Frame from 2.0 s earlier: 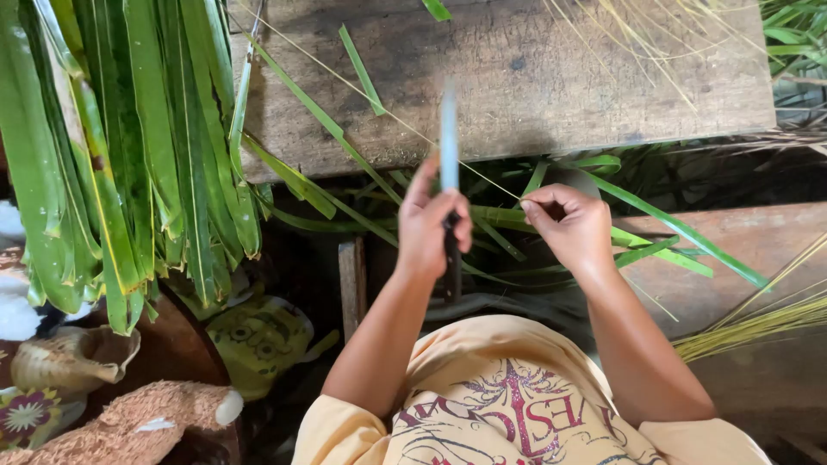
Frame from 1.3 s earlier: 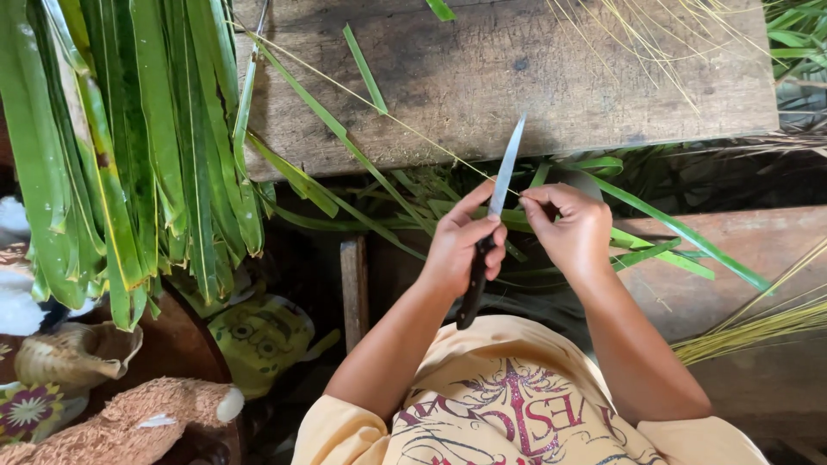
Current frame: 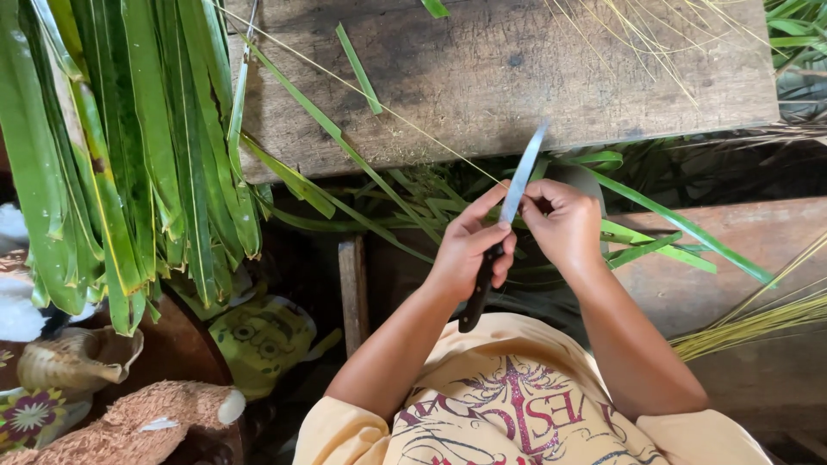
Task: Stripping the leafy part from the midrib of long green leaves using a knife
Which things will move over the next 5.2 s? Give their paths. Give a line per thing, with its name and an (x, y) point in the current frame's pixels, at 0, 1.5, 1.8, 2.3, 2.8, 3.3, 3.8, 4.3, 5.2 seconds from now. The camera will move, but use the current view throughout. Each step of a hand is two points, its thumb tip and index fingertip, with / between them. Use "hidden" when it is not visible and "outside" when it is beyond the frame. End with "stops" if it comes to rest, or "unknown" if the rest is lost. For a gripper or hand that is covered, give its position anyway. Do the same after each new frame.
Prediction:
black-handled knife: (507, 220) (476, 204) (497, 218) (462, 197) (503, 218) (481, 210) (509, 223) (472, 205) (475, 229)
thin yellowish leaf midrib: (437, 142) (433, 144) (434, 144) (430, 148) (435, 143) (435, 144) (434, 145) (435, 147) (377, 93)
left hand: (509, 225)/(507, 183) (479, 207)/(475, 170) (500, 221)/(496, 182) (466, 198)/(461, 168) (507, 221)/(506, 181) (487, 212)/(482, 174) (513, 226)/(512, 185) (478, 205)/(470, 172) (482, 237)/(480, 197)
right hand: (523, 201)/(521, 198) (523, 200)/(517, 196) (522, 198)/(513, 197) (526, 202)/(520, 198) (520, 200)/(517, 198) (523, 197)/(517, 194) (526, 197)/(523, 197) (532, 199)/(524, 197) (449, 199)/(453, 189)

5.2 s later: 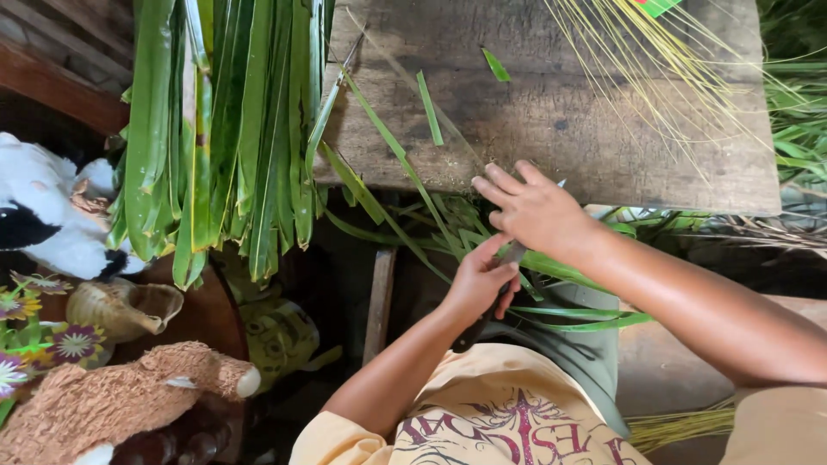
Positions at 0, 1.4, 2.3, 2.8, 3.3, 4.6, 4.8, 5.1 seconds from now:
black-handled knife: (510, 258) (528, 248) (546, 255) (551, 256) (552, 250) (553, 253) (526, 226) (550, 256)
thin yellowish leaf midrib: (452, 129) (559, 178) (532, 204) (537, 207) (541, 205) (542, 205) (548, 226) (563, 231)
left hand: (516, 266)/(519, 232) (533, 259)/(522, 215) (552, 264)/(549, 219) (553, 265)/(554, 222) (556, 261)/(554, 217) (556, 264)/(557, 215) (527, 241)/(520, 194) (555, 265)/(550, 214)
right hand: (494, 226)/(499, 219) (576, 237)/(563, 227) (560, 241)/(551, 230) (560, 231)/(559, 229) (561, 227)/(559, 226) (561, 230)/(558, 230) (559, 238)/(557, 235) (561, 235)/(563, 230)

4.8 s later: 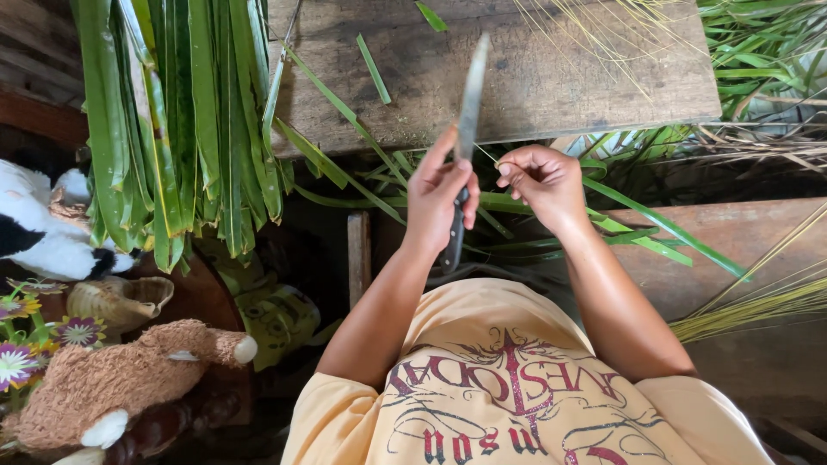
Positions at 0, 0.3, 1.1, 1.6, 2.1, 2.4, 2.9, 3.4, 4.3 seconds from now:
black-handled knife: (463, 155) (490, 181) (493, 179) (484, 170) (469, 151) (481, 157) (463, 149) (469, 149) (440, 130)
left hand: (465, 169)/(453, 125) (494, 187)/(484, 140) (493, 187)/(488, 139) (485, 181)/(481, 136) (469, 167)/(462, 122) (482, 171)/(472, 127) (468, 164)/(455, 118) (470, 161)/(459, 116) (444, 143)/(426, 103)
right hand: (503, 166)/(501, 163) (505, 163)/(505, 158) (504, 164)/(498, 163) (504, 163)/(500, 163) (502, 169)/(499, 167) (498, 151)/(496, 145) (494, 152)/(490, 150) (495, 151)/(493, 151) (507, 156)/(505, 155)

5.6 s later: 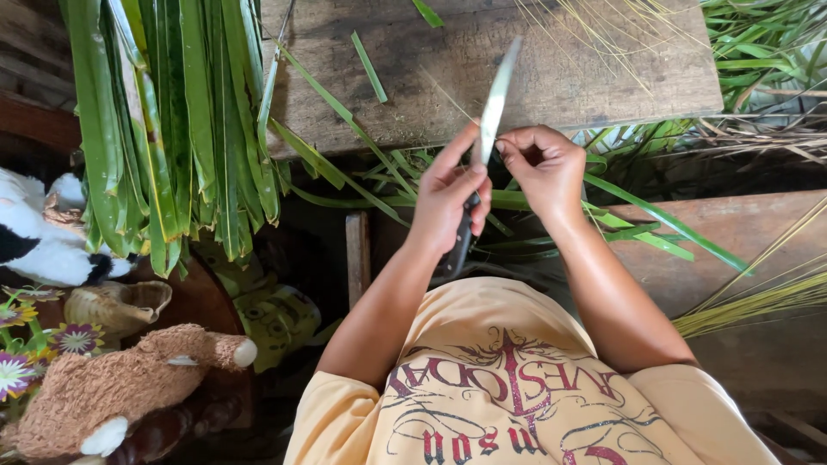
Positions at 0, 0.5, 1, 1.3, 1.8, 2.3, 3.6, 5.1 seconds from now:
black-handled knife: (482, 155) (458, 146) (489, 162) (485, 158) (478, 156) (450, 143) (426, 133) (485, 166)
left hand: (481, 170)/(476, 123) (462, 159)/(448, 113) (493, 173)/(483, 125) (489, 168)/(480, 123) (480, 166)/(473, 123) (454, 151)/(439, 112) (430, 136)/(408, 108) (487, 176)/(483, 133)

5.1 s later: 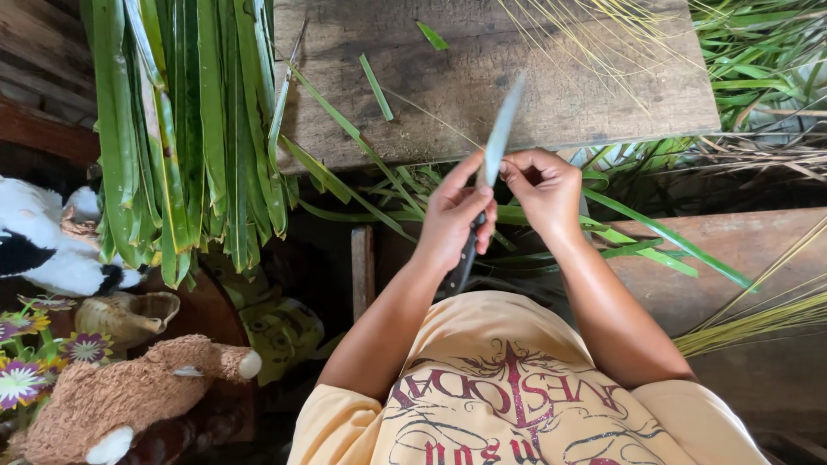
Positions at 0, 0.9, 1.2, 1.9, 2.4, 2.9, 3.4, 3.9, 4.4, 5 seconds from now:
black-handled knife: (487, 181) (488, 181) (446, 161) (482, 187) (452, 173) (479, 186) (479, 185) (456, 170) (454, 168) (474, 182)
thin yellowish leaf midrib: (499, 160) (499, 164) (491, 159) (496, 162) (486, 158) (474, 156) (472, 155) (482, 160) (478, 156) (467, 155)
left hand: (489, 191)/(485, 149) (490, 194)/(485, 147) (450, 172)/(428, 132) (483, 195)/(481, 154) (455, 179)/(445, 139) (481, 196)/(477, 150) (477, 194)/(478, 155) (460, 182)/(450, 138) (461, 182)/(454, 140) (474, 190)/(475, 152)

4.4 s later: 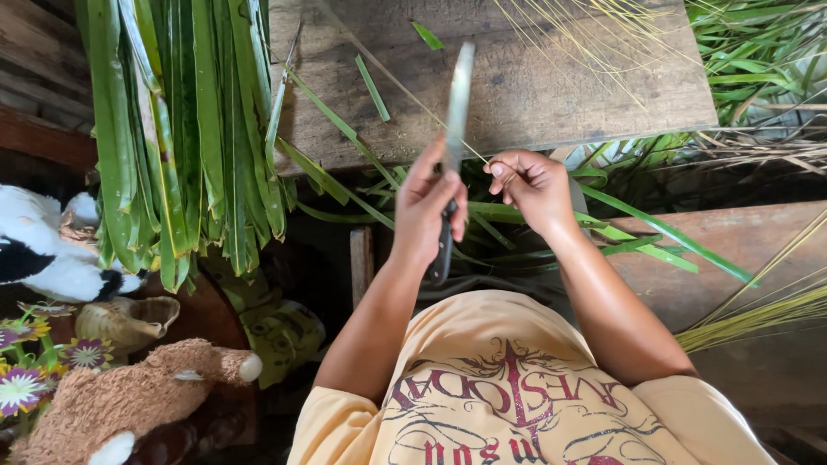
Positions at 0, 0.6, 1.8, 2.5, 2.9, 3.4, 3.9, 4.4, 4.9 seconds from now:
black-handled knife: (451, 165) (472, 180) (467, 179) (480, 189) (479, 188) (465, 179) (466, 175) (469, 178) (480, 186)
left hand: (458, 180)/(451, 137) (472, 187)/(472, 150) (469, 187)/(468, 149) (477, 193)/(477, 156) (483, 197)/(475, 155) (465, 184)/(460, 148) (470, 184)/(462, 143) (473, 186)/(461, 141) (479, 196)/(480, 152)

